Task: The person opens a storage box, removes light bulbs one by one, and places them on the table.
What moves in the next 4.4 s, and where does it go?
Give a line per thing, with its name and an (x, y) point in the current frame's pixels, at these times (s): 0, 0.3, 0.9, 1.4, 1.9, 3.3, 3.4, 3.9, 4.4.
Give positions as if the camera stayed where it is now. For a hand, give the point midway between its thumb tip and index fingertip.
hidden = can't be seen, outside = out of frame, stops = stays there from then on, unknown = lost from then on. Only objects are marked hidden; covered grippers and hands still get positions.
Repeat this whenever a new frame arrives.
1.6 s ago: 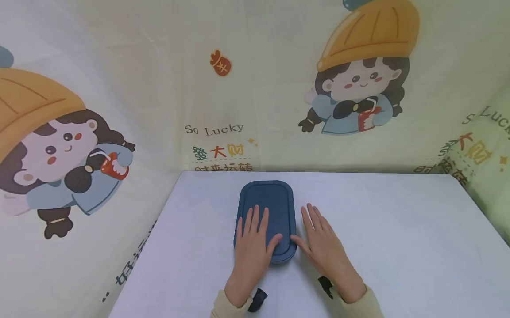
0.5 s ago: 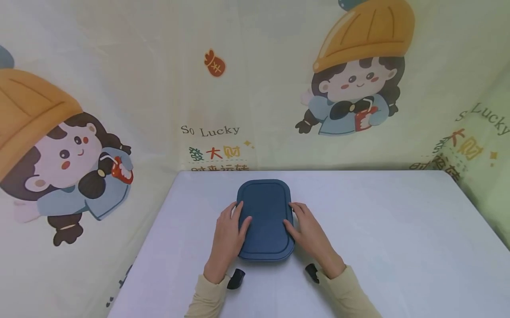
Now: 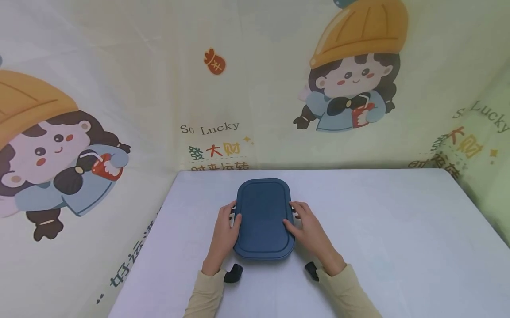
dark blue box lid: (264, 218) (264, 219) (264, 217) (264, 217) (264, 217) (261, 213) (261, 214) (253, 215) (245, 218)
left hand: (238, 210) (237, 210) (237, 209) (238, 209) (238, 209) (234, 206) (232, 206) (225, 209) (218, 210)
right hand: (287, 214) (287, 215) (286, 213) (287, 214) (288, 213) (288, 209) (287, 209) (279, 212) (270, 215)

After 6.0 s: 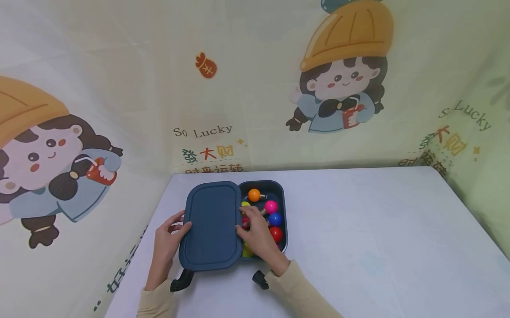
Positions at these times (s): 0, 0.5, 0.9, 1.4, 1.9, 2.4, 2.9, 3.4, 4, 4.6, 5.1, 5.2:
dark blue box lid: (212, 225) (202, 227) (199, 229) (196, 229) (193, 229) (191, 230) (191, 233) stops
left hand: (185, 218) (176, 219) (172, 222) (170, 223) (170, 227) (168, 229) (166, 232) (166, 233) (169, 225) (187, 218) (205, 214) (209, 212)
right hand: (236, 219) (226, 221) (220, 223) (216, 225) (211, 226) (208, 228) (204, 233) (201, 233) (205, 226) (219, 218) (234, 213) (238, 211)

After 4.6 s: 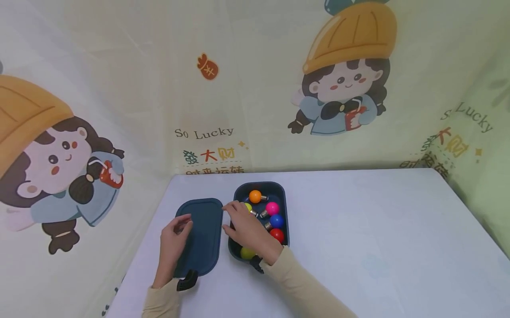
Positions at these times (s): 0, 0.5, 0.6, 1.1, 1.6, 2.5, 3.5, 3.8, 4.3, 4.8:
left hand: (188, 220) (207, 216) (211, 214) (224, 216) (231, 219) (231, 220) stops
right hand: (221, 220) (237, 215) (240, 214) (254, 210) (260, 208) (256, 201) (254, 200) (254, 201) (256, 200) (259, 199)

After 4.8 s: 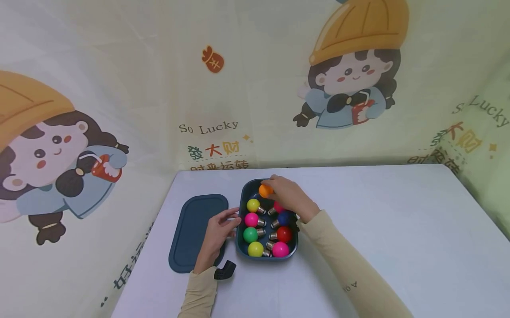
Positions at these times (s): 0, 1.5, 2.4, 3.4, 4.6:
orange light bulb: (266, 190) (304, 189) (305, 195) stops
right hand: (263, 193) (304, 192) (306, 198) (305, 197) (274, 197)

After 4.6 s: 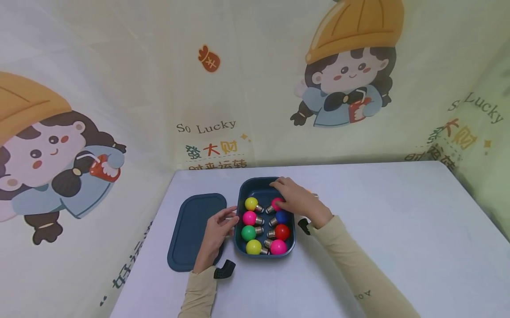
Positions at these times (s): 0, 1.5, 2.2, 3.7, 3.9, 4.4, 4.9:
yellow light bulb: (253, 204) (250, 204) (252, 204) (272, 199) (279, 199) (293, 199) (306, 202)
right hand: (272, 196) (246, 205) (249, 205) (271, 204) (278, 204) (293, 204) (307, 208)

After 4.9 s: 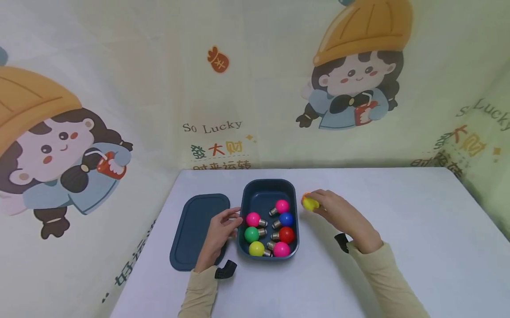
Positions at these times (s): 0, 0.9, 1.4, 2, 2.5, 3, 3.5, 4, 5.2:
yellow light bulb: (310, 203) (311, 215) stops
right hand: (311, 209) (312, 218) (312, 217) (306, 213) (290, 210) (276, 212) (262, 214) (251, 216) (250, 223)

